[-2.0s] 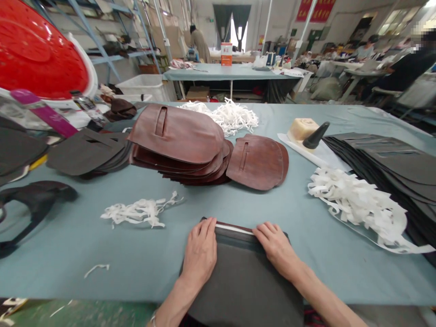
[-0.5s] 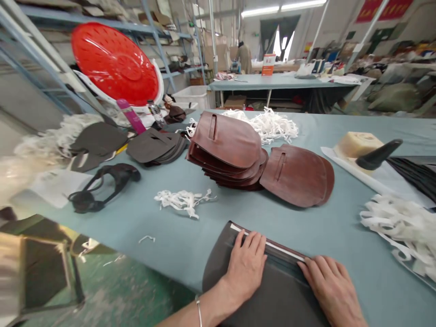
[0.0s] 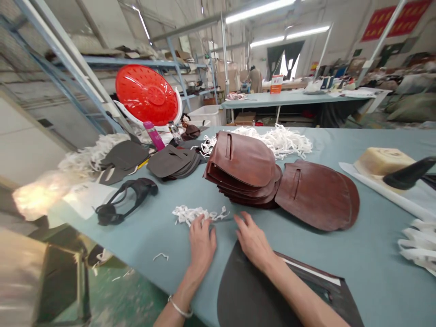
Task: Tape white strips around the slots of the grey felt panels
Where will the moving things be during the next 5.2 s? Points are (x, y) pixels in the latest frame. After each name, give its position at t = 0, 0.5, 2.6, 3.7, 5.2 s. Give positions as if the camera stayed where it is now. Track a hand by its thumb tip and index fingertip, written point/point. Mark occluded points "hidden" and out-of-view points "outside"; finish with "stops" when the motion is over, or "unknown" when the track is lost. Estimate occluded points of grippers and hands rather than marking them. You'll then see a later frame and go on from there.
white tape strip: hidden hidden (272, 272) (288, 283) (286, 283)
left hand: (212, 228)/(212, 220) (203, 223)/(206, 220) (283, 276)/(276, 287) (253, 263)/(253, 265) (245, 264)/(245, 269)
right hand: (241, 231)/(237, 219) (262, 233)/(261, 237) unknown

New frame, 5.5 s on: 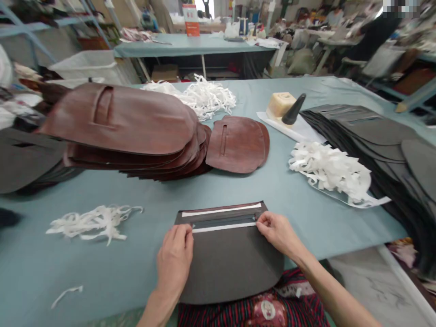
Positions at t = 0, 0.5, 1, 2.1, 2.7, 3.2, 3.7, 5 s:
grey felt panel with slot: (226, 254) (226, 254) (226, 254) (213, 249) (212, 251) stops
white tape strip: (224, 227) (225, 226) (221, 227) (211, 222) (222, 226) (223, 227) (217, 225) (205, 218)
left hand: (191, 233)/(192, 232) (192, 252)/(211, 230) (203, 247)/(219, 226) (183, 224)/(179, 219) (186, 230)/(193, 217) (187, 231)/(193, 218) (188, 232)/(196, 218) (199, 236)/(194, 220)
right hand: (262, 225)/(261, 229) (264, 224)/(262, 227) (252, 228)/(244, 224) (219, 223)/(222, 226) (202, 224)/(196, 222) (200, 225)/(194, 222) (229, 235)/(221, 229) (210, 217)/(206, 220)

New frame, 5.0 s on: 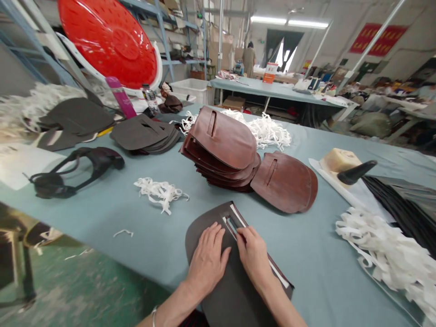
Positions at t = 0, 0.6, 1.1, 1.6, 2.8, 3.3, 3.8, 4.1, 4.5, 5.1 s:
grey felt panel with slot: (235, 272) (230, 269) (230, 269) (233, 268) (253, 271) stops
white tape strip: (234, 234) (224, 222) (228, 222) (246, 257) (258, 250) (258, 250) (260, 249) (259, 249) (271, 241) (256, 245)
left hand: (224, 248)/(226, 231) (218, 233)/(224, 229) (217, 234)/(228, 223) (219, 234)/(229, 225) (220, 242)/(223, 231) (222, 243)/(224, 232) (221, 243)/(224, 231) (221, 243)/(223, 232) (222, 242)/(225, 230) (229, 230)/(230, 228)
right hand: (241, 236)/(235, 237) (231, 225)/(230, 225) (233, 234)/(226, 228) (233, 236)/(227, 228) (232, 233)/(229, 235) (228, 233)/(225, 232) (230, 234)/(228, 235) (228, 230)/(225, 229) (290, 236)/(288, 239) (263, 253)/(256, 247)

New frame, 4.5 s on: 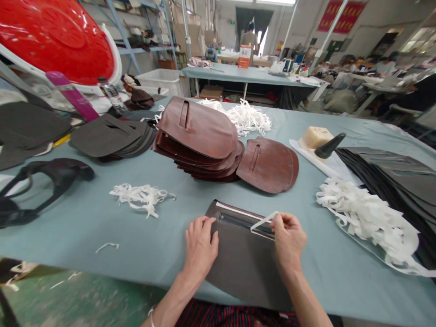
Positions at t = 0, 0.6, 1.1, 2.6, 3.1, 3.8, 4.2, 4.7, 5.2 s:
grey felt panel with slot: (247, 254) (247, 254) (247, 254) (247, 254) (239, 260) (237, 255) (237, 255) (236, 256) (234, 254)
white tape strip: (262, 223) (249, 228) (252, 228) (254, 229) (251, 236) (249, 233) (251, 236) (245, 234) (247, 233)
left hand: (216, 233)/(217, 221) (222, 220)/(222, 218) (227, 213)/(228, 218) (221, 220)/(223, 220) (223, 234)/(229, 220) (216, 230)/(221, 217) (216, 229)/(224, 216) (217, 229)/(225, 218) (218, 229)/(227, 219)
right hand: (278, 214)/(277, 217) (255, 235)/(249, 231) (255, 235)/(248, 232) (256, 236)/(247, 231) (238, 233)/(236, 230) (228, 221)/(222, 217) (228, 225)/(223, 221) (255, 248)/(247, 238) (241, 239)/(237, 232)

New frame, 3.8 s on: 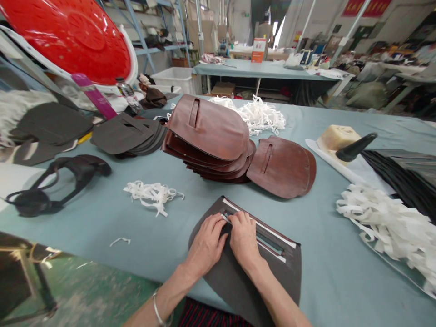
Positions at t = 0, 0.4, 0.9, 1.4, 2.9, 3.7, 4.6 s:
grey felt panel with slot: (244, 263) (244, 263) (242, 264) (240, 262) (266, 252) (263, 254) (263, 254)
white tape strip: (258, 242) (260, 245) (253, 241) (256, 241) (265, 260) (261, 261) (261, 261)
small tangle of white strips: (152, 195) (152, 195) (152, 195) (152, 195) (151, 192) (188, 197) (192, 203)
left hand: (223, 235)/(228, 221) (223, 233)/(231, 220) (223, 233)/(232, 222) (225, 234)/(234, 223) (170, 200)/(168, 190) (193, 207)/(198, 198) (179, 222)/(188, 205)
right hand: (235, 225)/(228, 221) (234, 230)/(229, 225) (263, 257)/(255, 246) (248, 246)/(244, 238) (243, 262)/(247, 264) (226, 227)/(232, 237) (229, 219)/(226, 221)

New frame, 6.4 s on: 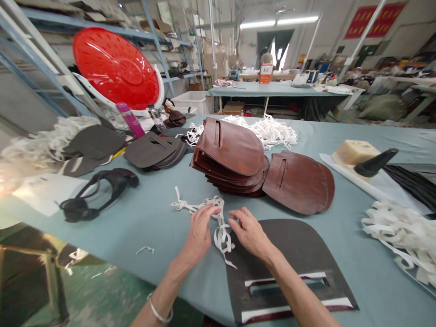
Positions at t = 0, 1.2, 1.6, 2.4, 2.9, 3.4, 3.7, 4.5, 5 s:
small tangle of white strips: (208, 213) (221, 213) (220, 215) (223, 221) (227, 217) (217, 224) (205, 217) (199, 209) (200, 208)
white tape strip: hidden hidden hidden hidden hidden hidden (253, 249) (256, 239) (261, 245)
left hand: (207, 225)/(219, 210) (216, 208)/(222, 210) (220, 213)/(229, 212) (225, 223)/(231, 222) (215, 223)/(224, 215) (242, 235)/(247, 235) (219, 219)/(224, 217) (217, 223)/(225, 215) (258, 245)/(264, 242)
right hand: (232, 220)/(228, 219) (274, 261)/(278, 276) (256, 244)/(256, 242) (251, 240)/(254, 247) (256, 239)/(256, 246) (253, 245)/(254, 252) (272, 253)/(273, 263) (276, 251)/(275, 252) (274, 247)/(266, 255)

